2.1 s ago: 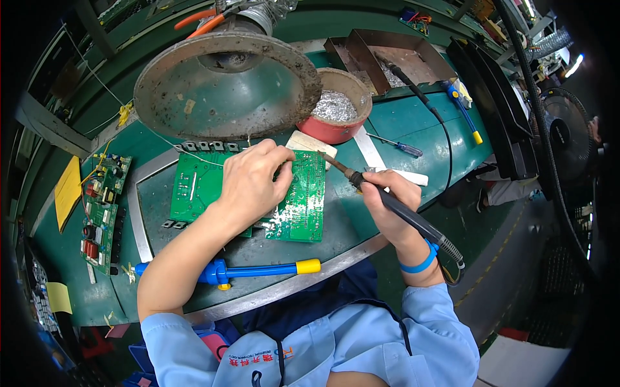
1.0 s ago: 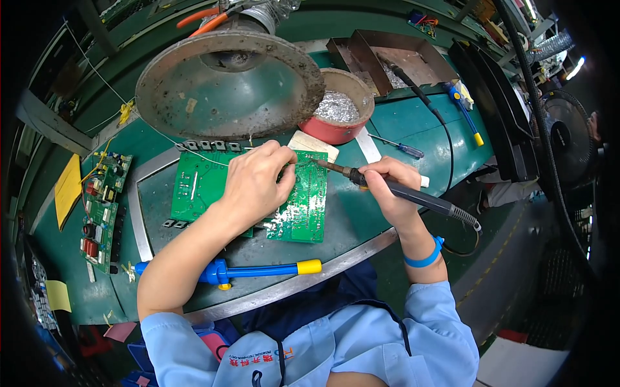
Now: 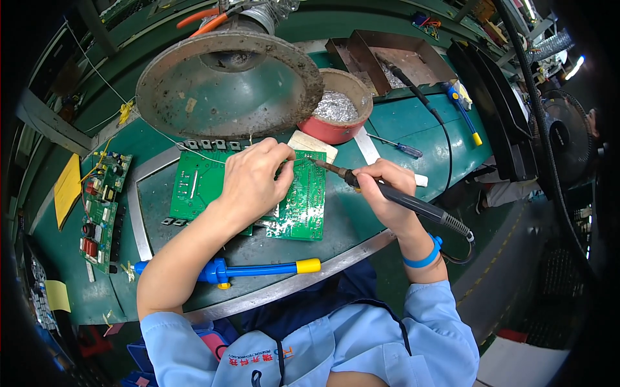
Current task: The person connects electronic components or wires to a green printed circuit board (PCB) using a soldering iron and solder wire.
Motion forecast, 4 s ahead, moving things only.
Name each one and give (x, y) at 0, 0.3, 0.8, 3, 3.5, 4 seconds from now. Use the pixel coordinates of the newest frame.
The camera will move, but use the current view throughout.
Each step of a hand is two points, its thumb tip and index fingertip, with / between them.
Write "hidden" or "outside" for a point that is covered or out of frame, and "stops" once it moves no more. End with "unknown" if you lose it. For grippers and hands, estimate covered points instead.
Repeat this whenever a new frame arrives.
right hand: (359, 178)/(359, 176) (373, 174)/(371, 164) (361, 177)/(362, 173) (357, 182)/(358, 177) stops

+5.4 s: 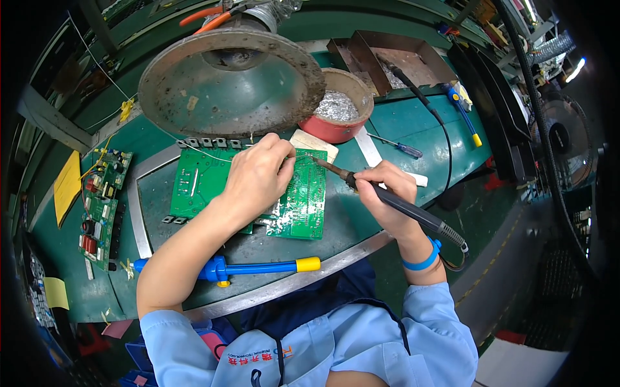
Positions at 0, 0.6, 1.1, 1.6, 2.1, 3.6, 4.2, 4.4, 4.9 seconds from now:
black-handled soldering iron: (389, 197) (403, 190) (394, 190) (399, 190) (418, 172) (400, 199) stops
thin silver solder wire: (168, 134) (168, 133) (169, 132) (170, 135) (170, 134) (175, 122) stops
left hand: (289, 161)/(288, 156) (290, 160)/(286, 159) (289, 161)/(288, 156) (289, 160)/(288, 156) (289, 161)/(289, 155) (297, 166)/(301, 160) (294, 170)/(304, 165) (296, 169)/(300, 163) (294, 164)/(297, 158)
right hand: (358, 182)/(359, 177) (373, 172)/(374, 166) (364, 175)/(365, 171) (366, 174)/(367, 170) (390, 144)/(392, 141) (367, 178)/(370, 176) (368, 187)/(372, 185) (368, 186)/(372, 183) (369, 182)/(373, 181)

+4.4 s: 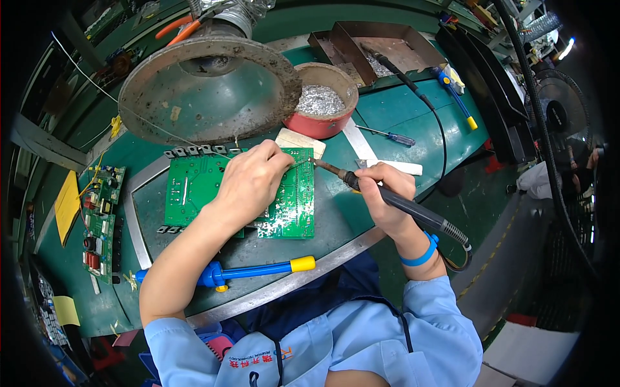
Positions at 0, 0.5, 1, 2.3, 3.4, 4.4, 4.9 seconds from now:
black-handled soldering iron: (391, 197) (392, 194) (393, 190) (396, 188) (400, 177) (415, 162) (404, 169)
thin silver solder wire: (161, 132) (160, 133) (160, 137) (134, 180) (146, 160) (147, 157) (147, 155)
left hand: (283, 169)/(287, 163) (280, 164)/(282, 158) (277, 163)/(279, 156) (291, 236)/(292, 228) (276, 172)/(280, 165) stops
right hand: (356, 180)/(361, 177) (357, 176)/(360, 174) (359, 170)/(362, 172) (359, 169)/(362, 171) (377, 158)/(370, 165) (388, 136)/(381, 136) (379, 154)/(374, 156)

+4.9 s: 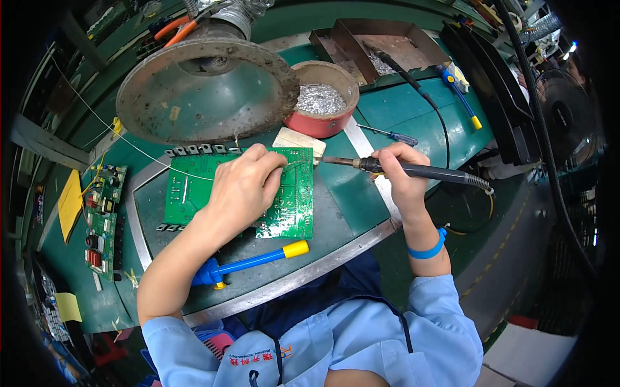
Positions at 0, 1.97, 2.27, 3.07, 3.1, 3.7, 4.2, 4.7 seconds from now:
black-handled soldering iron: (405, 169) (397, 164) (405, 162) (395, 181) (395, 181) (390, 178) stops
right hand: (379, 154)/(374, 156) (366, 147)/(364, 152) (376, 141)/(373, 142) (364, 166)/(364, 162) (362, 166)/(362, 163) (357, 165)/(356, 162) unknown

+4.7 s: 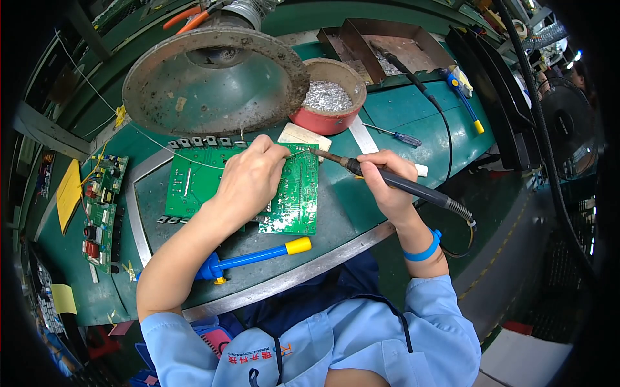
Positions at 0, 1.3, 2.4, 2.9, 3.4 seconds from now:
black-handled soldering iron: (393, 179) (401, 156) (400, 147) stops
right hand: (360, 164)/(362, 161) (367, 145)/(364, 147) (365, 138)/(362, 142) unknown

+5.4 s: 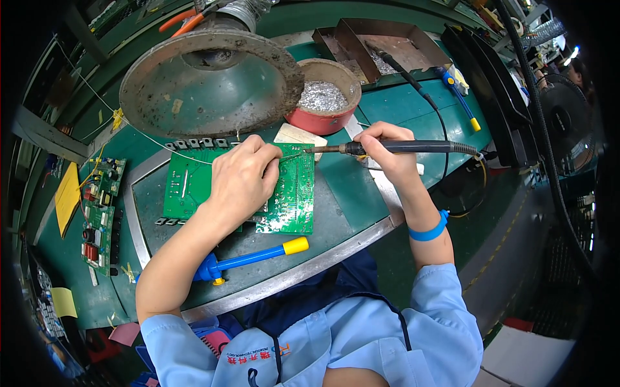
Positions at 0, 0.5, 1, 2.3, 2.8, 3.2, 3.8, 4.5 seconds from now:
black-handled soldering iron: (393, 146) (397, 142) (408, 151) (398, 173) (396, 176) (394, 181) (394, 185) (383, 216)
right hand: (361, 139)/(357, 140) (367, 132)/(362, 134) (384, 129)/(384, 120) (366, 161)/(365, 169) (363, 164)/(362, 170) (365, 170)/(362, 175) (362, 171)/(361, 176) (349, 202)/(355, 196)

